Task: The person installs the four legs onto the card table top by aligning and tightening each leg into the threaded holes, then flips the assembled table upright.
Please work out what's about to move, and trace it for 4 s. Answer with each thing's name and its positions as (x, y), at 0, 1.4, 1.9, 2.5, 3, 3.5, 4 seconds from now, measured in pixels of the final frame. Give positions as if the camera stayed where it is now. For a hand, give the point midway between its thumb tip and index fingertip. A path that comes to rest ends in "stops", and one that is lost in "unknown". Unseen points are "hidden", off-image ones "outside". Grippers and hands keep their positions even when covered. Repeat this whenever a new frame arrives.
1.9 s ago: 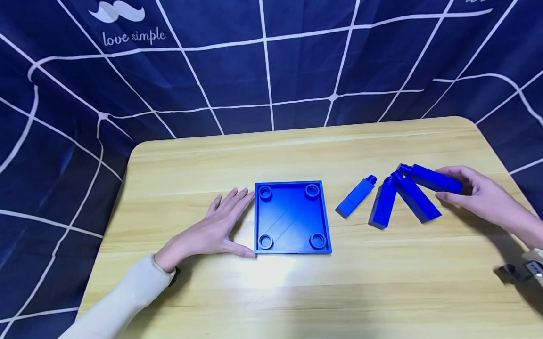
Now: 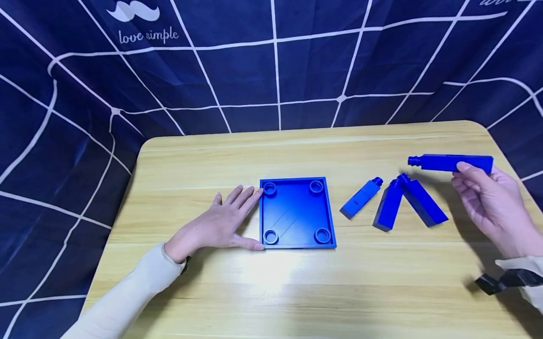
blue plastic table leg: hidden hidden (375, 163) (341, 163) (325, 156) (303, 159) (290, 165)

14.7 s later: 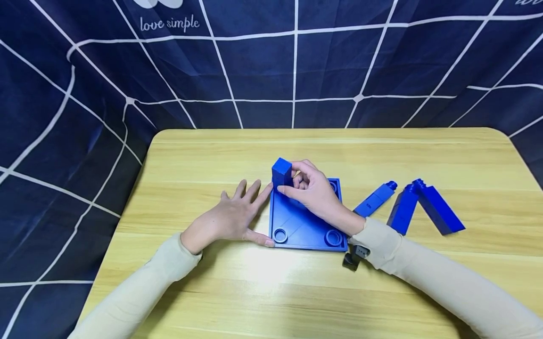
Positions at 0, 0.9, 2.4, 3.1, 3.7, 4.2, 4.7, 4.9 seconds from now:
right hand: (289, 179) (292, 179) (291, 179) (304, 184) (343, 182) (370, 186) (406, 186) (418, 186)

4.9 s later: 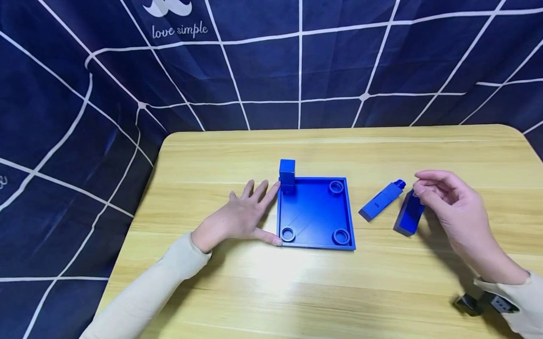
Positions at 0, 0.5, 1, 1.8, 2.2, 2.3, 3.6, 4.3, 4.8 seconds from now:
blue plastic table leg: (450, 205) (450, 205) (446, 203) (456, 202) (468, 196) (471, 193) (470, 180) (463, 177) (448, 179)
right hand: (427, 183) (452, 186) (449, 195) (474, 200) (476, 189) (483, 187) (479, 184) (467, 184) (456, 183)

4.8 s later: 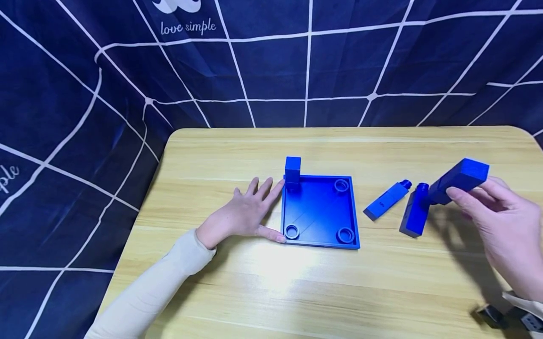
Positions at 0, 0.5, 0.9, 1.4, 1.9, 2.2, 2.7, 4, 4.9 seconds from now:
blue plastic table leg: (456, 182) (433, 183) (419, 179) (399, 179) (381, 175) (373, 173) (360, 171) (350, 171) (349, 174)
right hand: (464, 185) (444, 186) (434, 183) (413, 180) (394, 179) (386, 177) (375, 173) (363, 172) (361, 177)

